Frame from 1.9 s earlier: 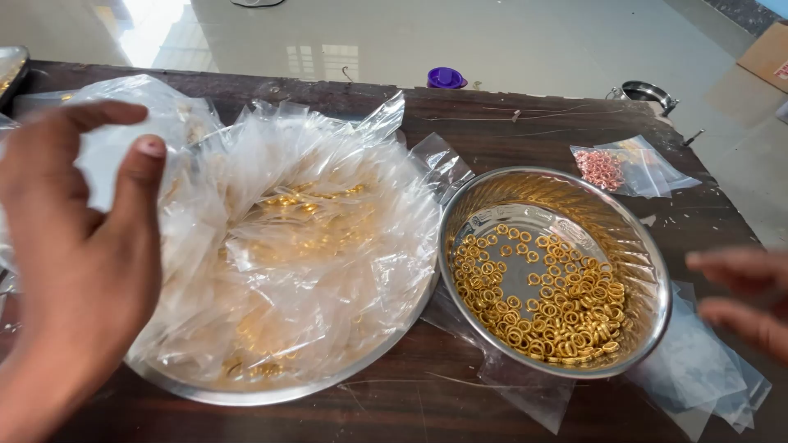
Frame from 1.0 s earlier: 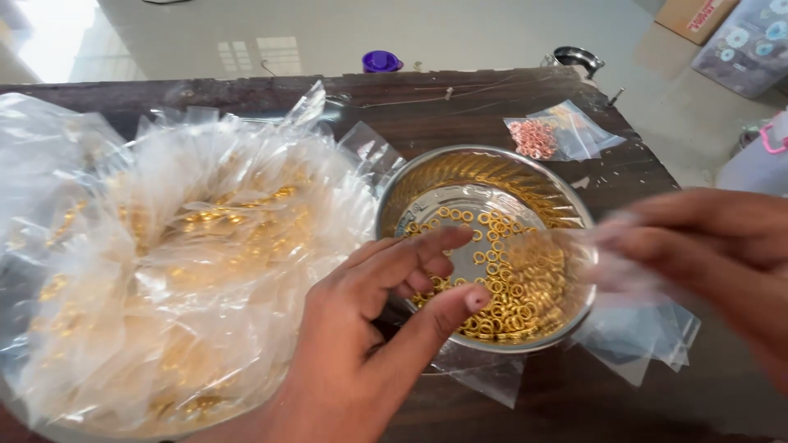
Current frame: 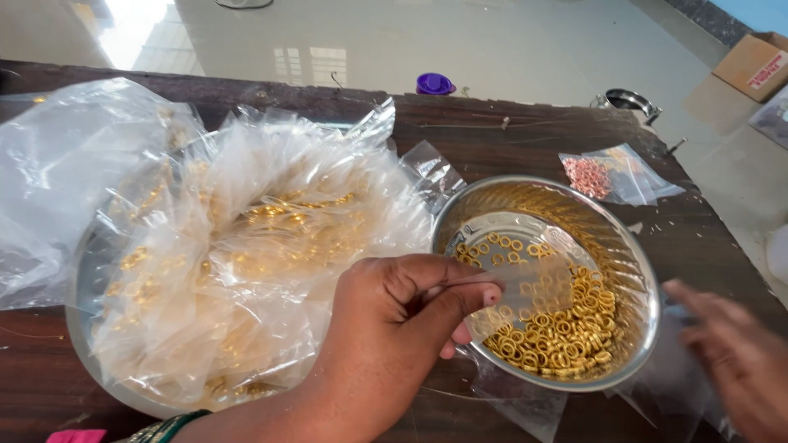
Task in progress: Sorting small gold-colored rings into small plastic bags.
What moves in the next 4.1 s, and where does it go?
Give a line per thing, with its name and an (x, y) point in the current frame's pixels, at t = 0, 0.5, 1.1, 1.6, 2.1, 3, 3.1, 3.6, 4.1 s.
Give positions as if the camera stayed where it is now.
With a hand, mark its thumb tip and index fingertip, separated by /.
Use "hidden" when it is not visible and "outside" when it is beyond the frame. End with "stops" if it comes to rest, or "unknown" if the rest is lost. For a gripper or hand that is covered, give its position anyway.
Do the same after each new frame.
small clear plastic bag: (523, 289) (539, 321) (506, 265) (517, 292) (516, 286) (512, 300) (514, 305) (510, 292) (515, 292)
pinch of small gold rings: hidden hidden hidden hidden hidden (551, 259) (575, 256) (529, 265) hidden
left hand: (484, 295)/(495, 298) (513, 326)/(489, 334) (472, 296)/(473, 286) (509, 325)/(498, 307) (487, 306)/(492, 294) (480, 303)/(471, 297) (481, 305)/(472, 300) (485, 310)/(480, 296) (483, 314)/(478, 288)
right hand: (706, 332)/(688, 307) (597, 335)/(581, 215) (563, 257)/(539, 258) (540, 279)/(533, 246) (553, 252)/(541, 234) (560, 272)/(544, 260) (586, 271)/(564, 254) (542, 278)/(520, 261) (545, 274)/(520, 253)

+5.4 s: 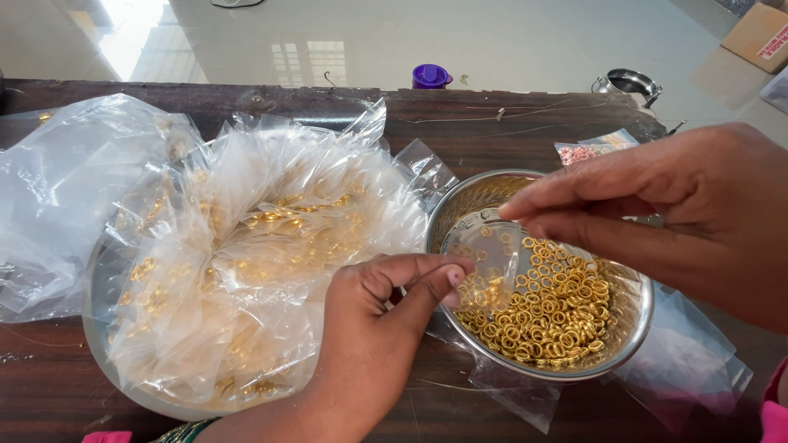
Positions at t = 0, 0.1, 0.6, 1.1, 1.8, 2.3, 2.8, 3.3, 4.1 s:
small clear plastic bag: (484, 261) (486, 259) (484, 264) (485, 261) (484, 251) (507, 259) (546, 248) (544, 256) (494, 285)
pinch of small gold rings: (485, 293) (489, 290) (488, 294) (492, 282) (481, 271) (496, 272) (550, 240) (519, 221) (492, 290)
left hand: (456, 278)/(469, 268) (453, 274)/(470, 266) (452, 272)/(471, 266) (474, 292)/(475, 270) (470, 297)/(470, 284) (475, 310)/(468, 297) (468, 299)/(473, 265) (454, 281)/(467, 252) (461, 288)/(467, 262)
right hand: (552, 231)/(518, 216) (549, 243)/(513, 210) (520, 259)/(485, 211) (528, 251)/(490, 215) (526, 267)/(494, 263) (518, 280)/(499, 274) (551, 258)/(541, 245) (562, 236)/(540, 212) (512, 302)/(479, 271)

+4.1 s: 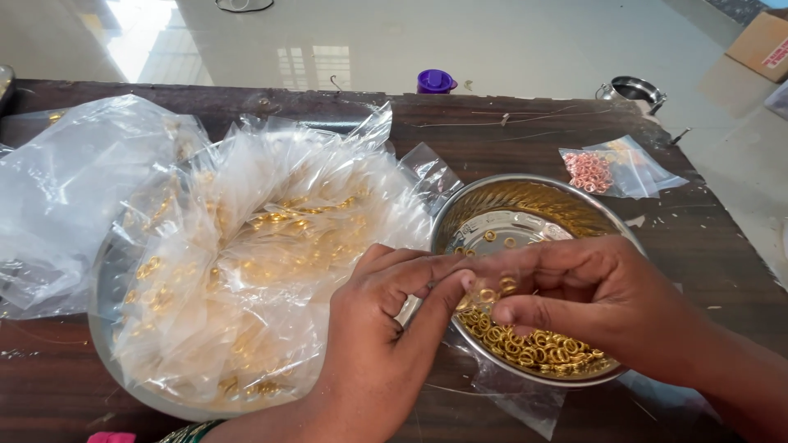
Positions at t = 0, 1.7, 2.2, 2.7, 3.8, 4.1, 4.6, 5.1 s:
small clear plastic bag: hidden hidden (691, 352) outside (506, 270) (508, 273) (506, 285) (506, 290)
pinch of small gold rings: hidden hidden hidden hidden hidden hidden (548, 256) (552, 283)
left hand: (462, 289)/(468, 263) (186, 266)/(163, 242) unknown
right hand: (512, 303)/(480, 272) (723, 214)/(713, 199) (665, 384)/(682, 318) outside (553, 279)/(533, 252) (508, 346)/(501, 291) (573, 274)/(556, 257) (575, 295)/(545, 270)

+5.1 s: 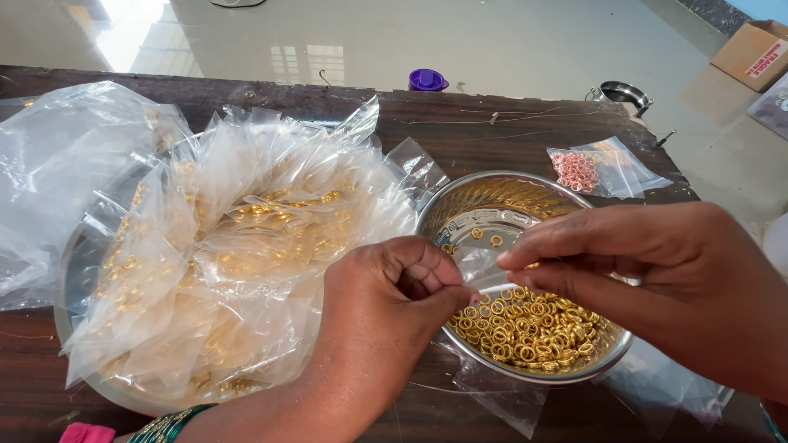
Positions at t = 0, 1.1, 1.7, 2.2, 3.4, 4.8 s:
pinch of small gold rings: (529, 265) hidden (463, 294) (472, 300) (473, 287) (486, 299)
left hand: (470, 293)/(455, 296) (471, 294)/(454, 294) (454, 273)/(450, 278) (462, 289)/(452, 292) (457, 280)/(451, 284) (449, 269)/(460, 267)
right hand: (550, 275)/(524, 252) (537, 273)/(512, 243) (545, 230)/(525, 221) (554, 251)/(526, 232) (502, 330)/(502, 313) (522, 267)/(500, 231)

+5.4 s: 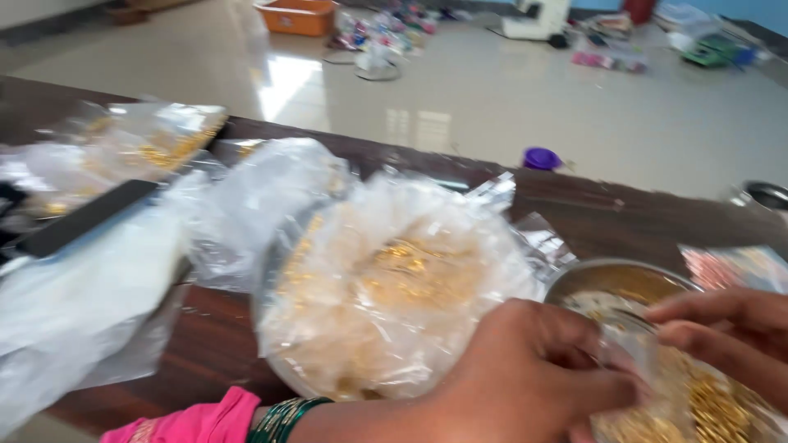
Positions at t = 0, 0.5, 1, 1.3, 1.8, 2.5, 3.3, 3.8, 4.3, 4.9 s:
small clear plastic bag: (640, 381) (275, 231) hidden hidden hidden hidden hidden hidden hidden hidden
small clear plastic bag: hidden hidden hidden outside outside (634, 357) (665, 369) (665, 363) (632, 330) (645, 354)
pinch of small gold rings: hidden hidden hidden hidden hidden hidden hidden hidden (669, 336) (680, 394)
left hand: (624, 391)/(623, 388) (287, 220)/(282, 212) (353, 261)/(325, 209) (540, 337)/(543, 274) (707, 429)/(701, 365) (630, 379)/(616, 386) (626, 390)/(634, 381) (623, 370)/(614, 362) (603, 342)/(612, 342) (613, 360)/(589, 369)
right hand: (678, 330)/(668, 313) (663, 333)/(658, 322) outside outside outside (686, 361)/(663, 292) (714, 360)/(708, 296) (650, 408)/(627, 380) (712, 357)/(692, 331) (720, 412)/(696, 369)

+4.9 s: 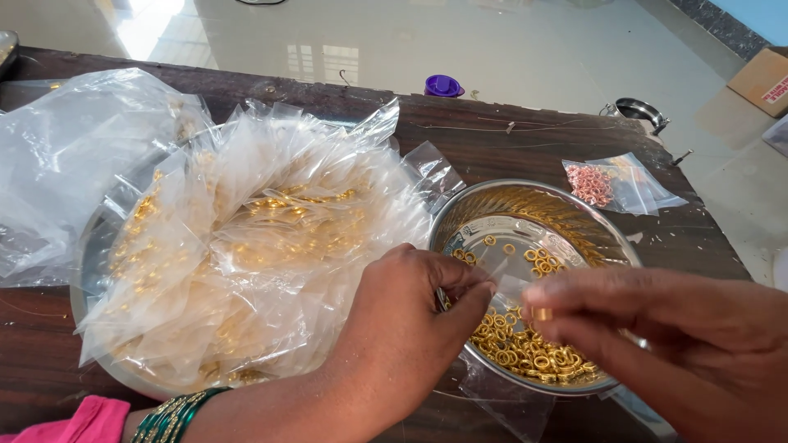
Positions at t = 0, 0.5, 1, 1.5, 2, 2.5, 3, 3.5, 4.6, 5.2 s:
small clear plastic bag: (511, 281) (518, 281) (518, 283) (513, 281) (518, 287) (518, 287) (515, 282) (506, 284) (507, 285) (532, 291)
pinch of small gold rings: (540, 313) (545, 266) (539, 261) (509, 300) (499, 313) (494, 312) hidden hidden hidden (519, 311)
left hand: (483, 292)/(465, 304) (492, 307)/(479, 313) (492, 307)/(473, 320) (483, 298)/(478, 310) (483, 301)/(480, 302) (484, 300)/(476, 301) (480, 292)/(469, 299) (473, 294)/(467, 294) (481, 303)/(474, 296) (489, 289)/(474, 300)
right hand: (572, 321)/(553, 286) (577, 289)/(555, 254) (562, 282)/(552, 244) (561, 273)/(554, 240) (576, 267)/(563, 237) (555, 282)/(542, 247) (542, 306)/(524, 264) (577, 267)/(566, 239) (542, 282)/(522, 230) (574, 262)/(573, 252)

